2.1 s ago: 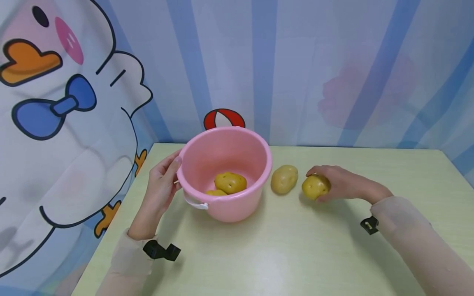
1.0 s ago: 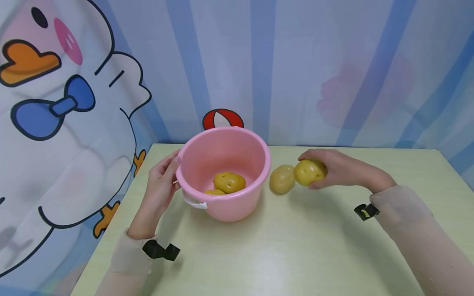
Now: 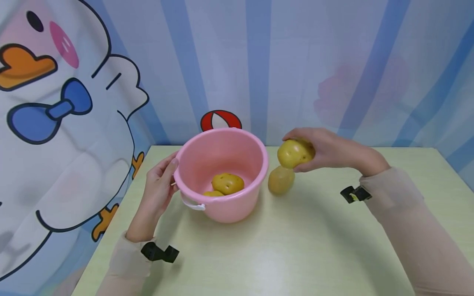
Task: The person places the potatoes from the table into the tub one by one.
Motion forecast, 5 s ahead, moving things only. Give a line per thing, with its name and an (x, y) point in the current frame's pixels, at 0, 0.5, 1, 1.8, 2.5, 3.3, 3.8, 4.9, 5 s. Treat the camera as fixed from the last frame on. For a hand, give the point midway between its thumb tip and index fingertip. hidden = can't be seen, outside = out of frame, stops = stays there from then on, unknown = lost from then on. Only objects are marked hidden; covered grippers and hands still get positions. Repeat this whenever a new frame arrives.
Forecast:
yellow potato with dark spots: (295, 154) (291, 148) (281, 141) (259, 141) (241, 190) stops
right hand: (284, 156) (280, 151) (269, 146) (250, 145) (247, 142) (259, 143) (266, 143) (271, 155) (271, 156)

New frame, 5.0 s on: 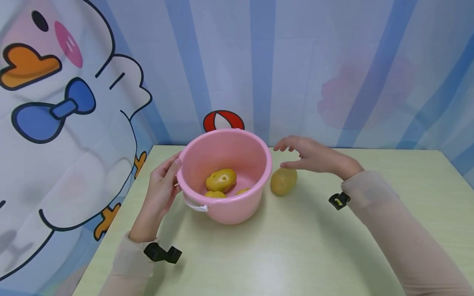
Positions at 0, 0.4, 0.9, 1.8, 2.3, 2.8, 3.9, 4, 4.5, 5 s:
smooth tan potato: (284, 181) (284, 181) (284, 181) (282, 181) (281, 182) (280, 182) (283, 182) (284, 180) (290, 171) (293, 160)
right hand: (274, 157) (273, 163) (271, 170) (270, 178) (271, 180) (271, 181) (274, 180) (275, 179) (279, 171) (281, 162)

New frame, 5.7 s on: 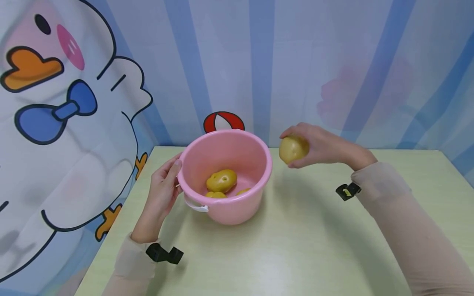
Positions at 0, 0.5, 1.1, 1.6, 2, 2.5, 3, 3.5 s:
smooth tan potato: (294, 150) (289, 142) (278, 139) (262, 144) (252, 147) (244, 177) stops
right hand: (281, 153) (276, 147) (266, 145) (251, 150) (242, 152) (242, 153) (248, 154) (257, 154)

